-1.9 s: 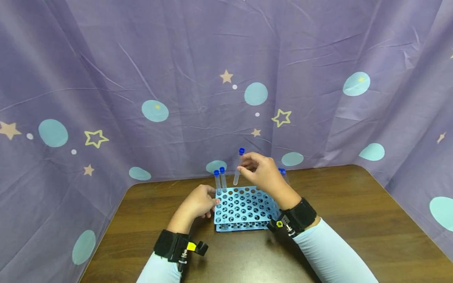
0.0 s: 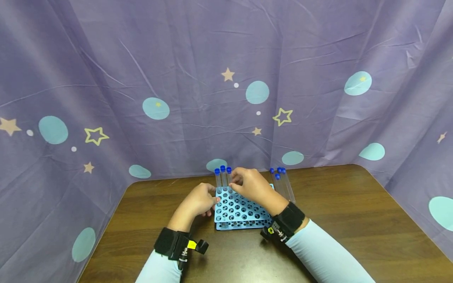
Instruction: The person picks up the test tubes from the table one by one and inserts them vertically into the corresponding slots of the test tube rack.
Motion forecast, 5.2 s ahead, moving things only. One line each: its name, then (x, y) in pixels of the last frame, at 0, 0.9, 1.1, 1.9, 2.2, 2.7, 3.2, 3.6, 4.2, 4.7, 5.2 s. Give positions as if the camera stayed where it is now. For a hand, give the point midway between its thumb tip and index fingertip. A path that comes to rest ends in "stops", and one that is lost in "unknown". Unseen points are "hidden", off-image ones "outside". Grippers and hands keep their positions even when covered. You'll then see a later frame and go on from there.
right hand: (224, 182) (225, 184) (228, 183) (257, 163) (267, 161) (277, 163) (280, 169) (282, 172) (282, 176) stops

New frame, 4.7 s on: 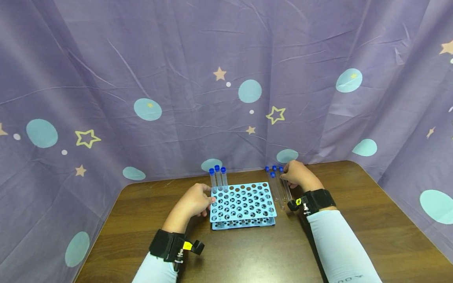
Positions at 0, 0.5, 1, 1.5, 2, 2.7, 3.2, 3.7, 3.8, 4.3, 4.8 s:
clear test tube with blue cap: (286, 184) (287, 183) (288, 183) (288, 179) (287, 172) (285, 165) (283, 160) (282, 156) (282, 155) (281, 153) hidden
right hand: (277, 175) (278, 176) (279, 177) (280, 169) (278, 161) (279, 154) (279, 150) (280, 149) (280, 148) (279, 145) unknown

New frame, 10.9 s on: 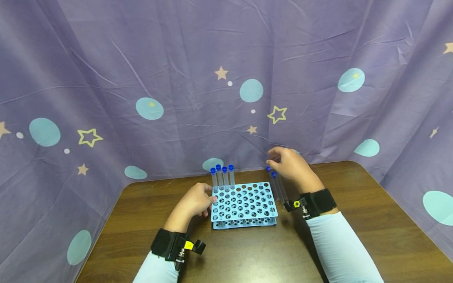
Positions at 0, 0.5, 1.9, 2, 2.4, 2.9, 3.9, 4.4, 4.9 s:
clear test tube with blue cap: (281, 183) (281, 183) (281, 183) (281, 183) (282, 182) (283, 182) (283, 168) (280, 162) (277, 157)
right hand: (262, 158) (268, 165) (276, 179) (277, 179) (278, 180) (280, 181) (275, 163) (273, 158) (271, 154)

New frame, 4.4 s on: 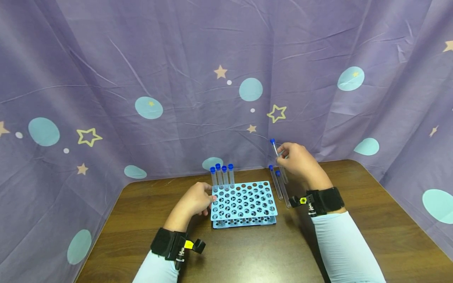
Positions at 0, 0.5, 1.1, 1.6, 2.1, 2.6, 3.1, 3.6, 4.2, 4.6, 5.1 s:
clear test tube with blue cap: (280, 161) (276, 156) (276, 152) (274, 151) (265, 153) (254, 159) (246, 164) (240, 170) (238, 174) stops
right hand: (273, 157) (271, 153) (271, 151) (270, 149) (261, 153) (250, 159) (242, 164) (235, 170) (232, 176) (232, 180) (233, 182)

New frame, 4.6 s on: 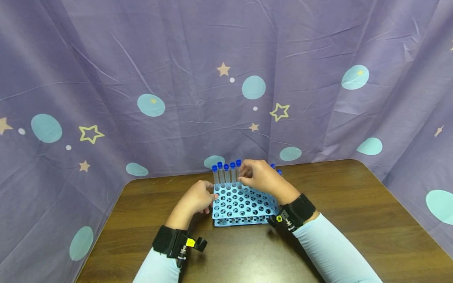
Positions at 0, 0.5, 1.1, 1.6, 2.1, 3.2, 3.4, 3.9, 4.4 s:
clear test tube with blue cap: (283, 179) (283, 179) (283, 179) (283, 179) (283, 179) (283, 179) (283, 179) (289, 191) (292, 189)
right hand: (234, 178) (234, 180) (234, 181) (243, 173) (256, 164) (278, 180) (277, 179) (278, 180) (281, 180)

